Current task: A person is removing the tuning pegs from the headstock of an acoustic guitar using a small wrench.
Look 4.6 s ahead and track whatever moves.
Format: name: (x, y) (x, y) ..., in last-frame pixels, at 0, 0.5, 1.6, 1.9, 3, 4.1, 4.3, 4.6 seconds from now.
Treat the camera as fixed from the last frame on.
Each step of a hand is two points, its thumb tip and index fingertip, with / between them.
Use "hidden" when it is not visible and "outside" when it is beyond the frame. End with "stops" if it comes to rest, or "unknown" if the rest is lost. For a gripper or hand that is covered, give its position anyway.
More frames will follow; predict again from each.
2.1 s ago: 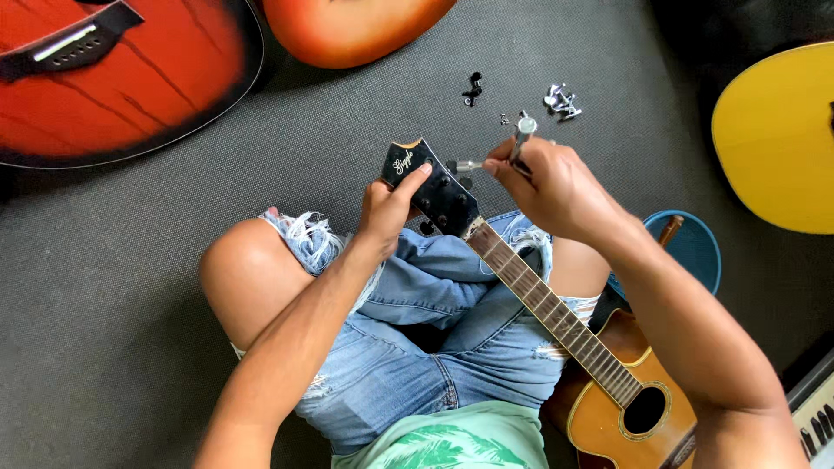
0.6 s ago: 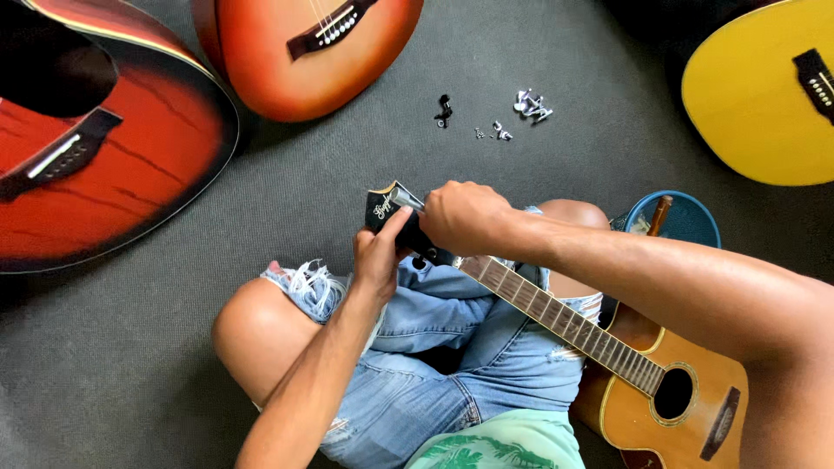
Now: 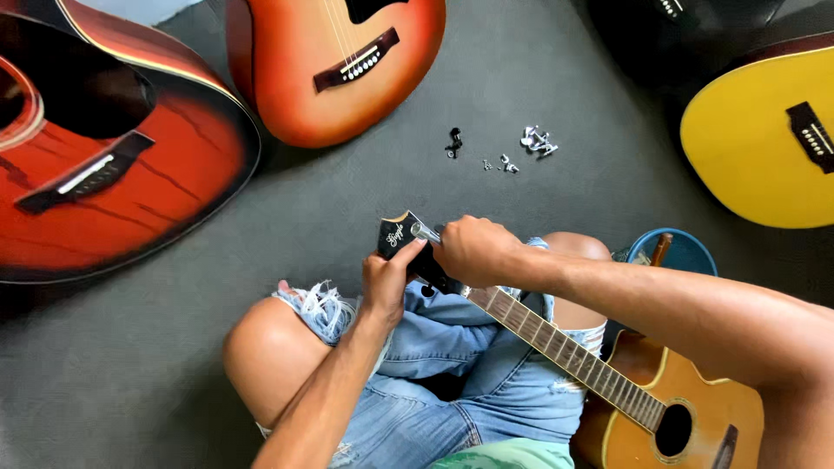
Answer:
natural wood acoustic guitar with black headstock: (599, 378) (595, 375) (586, 370) (583, 369) (590, 375) (589, 388) stops
silver Y-shaped socket wrench: (430, 234) (429, 243) (426, 239) (427, 240) (457, 245) (460, 255) stops
left hand: (428, 236)/(420, 242) (419, 245)/(413, 249) (434, 227)/(428, 224) (437, 225)/(432, 229) (432, 235)/(425, 235) (434, 226)/(434, 218) stops
right hand: (440, 248)/(461, 257) (437, 252)/(459, 254) (438, 243)/(462, 248) (442, 247)/(467, 247) (446, 239)/(458, 238) (442, 243)/(447, 232) stops

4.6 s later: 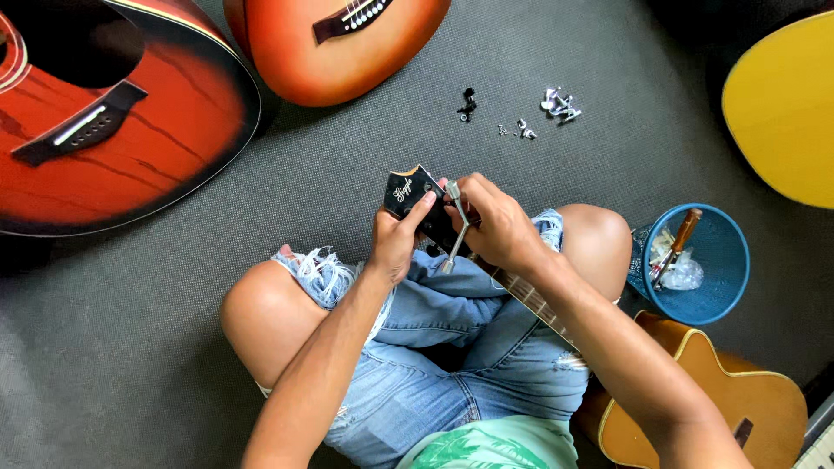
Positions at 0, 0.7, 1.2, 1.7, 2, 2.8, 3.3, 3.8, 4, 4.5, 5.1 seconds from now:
natural wood acoustic guitar with black headstock: (589, 365) (597, 367) (626, 365) (625, 359) (626, 360) (626, 353) (622, 352) (624, 350) stops
silver Y-shaped socket wrench: (465, 224) (477, 224) (573, 159) (570, 168) (577, 167) stops
left hand: (439, 193)/(439, 184) (444, 190)/(438, 186) (432, 192)/(417, 182) (429, 193)/(424, 180) (428, 194)/(421, 184) (439, 191)/(428, 192) (441, 191)/(430, 194) (435, 193)/(425, 193) stops
right hand: (445, 209)/(456, 202) (449, 209)/(478, 209) (561, 169)/(575, 151) (566, 171)/(571, 157) (580, 163)/(578, 156) (447, 209)/(457, 199) (443, 207)/(454, 196) (442, 206)/(453, 198) (444, 206)/(447, 197) (441, 205)/(451, 193) (445, 205)/(445, 197)

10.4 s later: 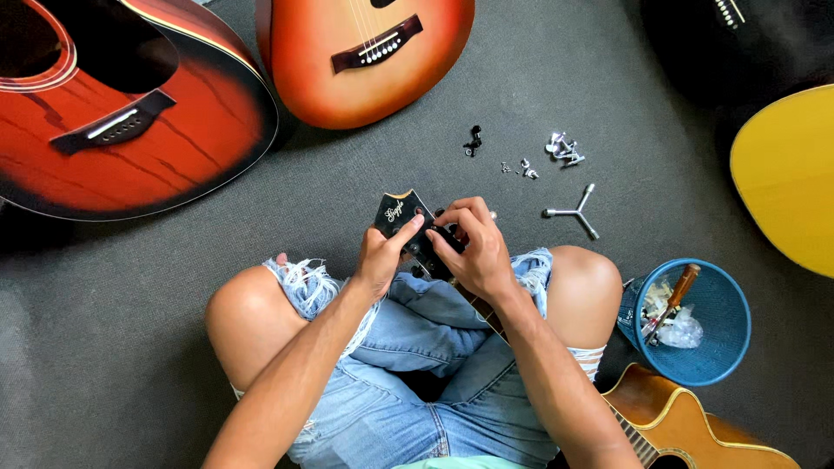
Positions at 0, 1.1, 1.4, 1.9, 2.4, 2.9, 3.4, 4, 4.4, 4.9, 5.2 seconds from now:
natural wood acoustic guitar with black headstock: (611, 409) (612, 412) (611, 412) (611, 411) (607, 406) (605, 405) (602, 404) stops
right hand: (431, 232)/(438, 222) (434, 232)/(433, 222) (433, 233)/(436, 222) (430, 231)/(434, 222) (432, 230)/(430, 221) (440, 231)/(443, 223) (438, 238)/(443, 224) (433, 239)/(440, 225) (436, 239)/(440, 221) (461, 227)/(476, 223) (457, 229)/(473, 226)

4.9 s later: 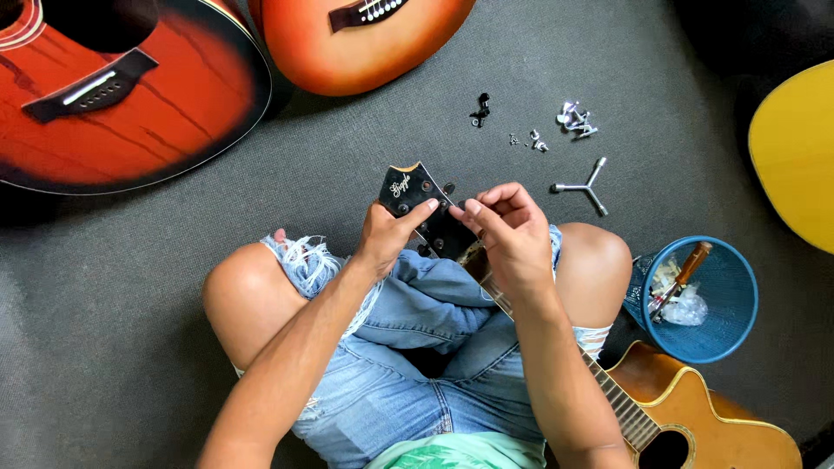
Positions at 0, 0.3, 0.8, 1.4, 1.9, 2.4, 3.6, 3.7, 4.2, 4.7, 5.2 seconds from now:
natural wood acoustic guitar with black headstock: (602, 380) (604, 382) (603, 381) (603, 381) (604, 382) (604, 382) (597, 382) (597, 382) (598, 382) (587, 380) (586, 367)
small dark tuning peg nut: (443, 205) (444, 204) (443, 202) (443, 204) (444, 204) (445, 203) (440, 203) (440, 203) (441, 203) (523, 133) (486, 118)
right hand: (470, 203)/(486, 199) (465, 205)/(483, 202) (469, 199)/(485, 197) (474, 201)/(490, 199) (476, 201)/(490, 198) (474, 202)/(490, 201) (450, 213)/(442, 205) (447, 211)/(443, 204) (449, 212)/(445, 200) (523, 147)/(524, 127) (489, 124)/(488, 118)

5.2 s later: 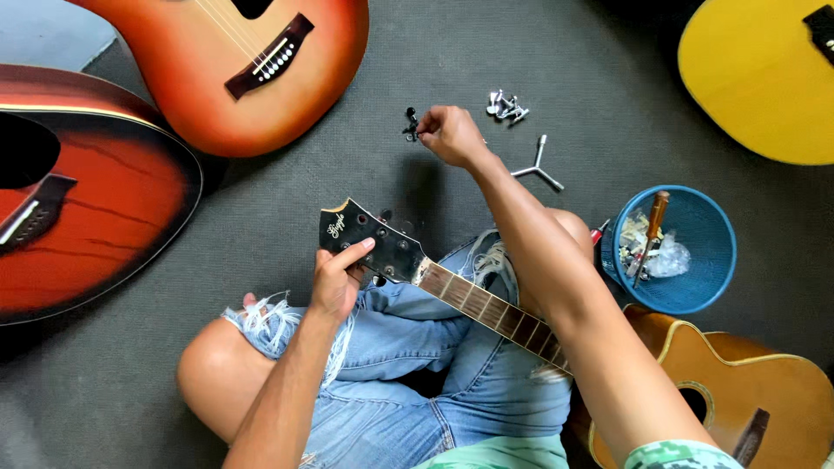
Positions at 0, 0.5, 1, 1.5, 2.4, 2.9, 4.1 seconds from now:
natural wood acoustic guitar with black headstock: (566, 357) (554, 345) (553, 344) (550, 350) (577, 375) (580, 380) (582, 382)
left hand: (377, 240)/(366, 225) (375, 240)/(365, 221) (375, 241)/(367, 224) (377, 241)/(367, 221) (382, 240)/(370, 223) (379, 236)/(368, 223) (337, 218)/(352, 221)
right hand: (423, 138)/(420, 133) (422, 144)/(419, 139) (424, 145)/(424, 133) (421, 142)/(422, 132) (385, 222)/(377, 210) (381, 219)/(376, 208) (501, 259)/(505, 222)

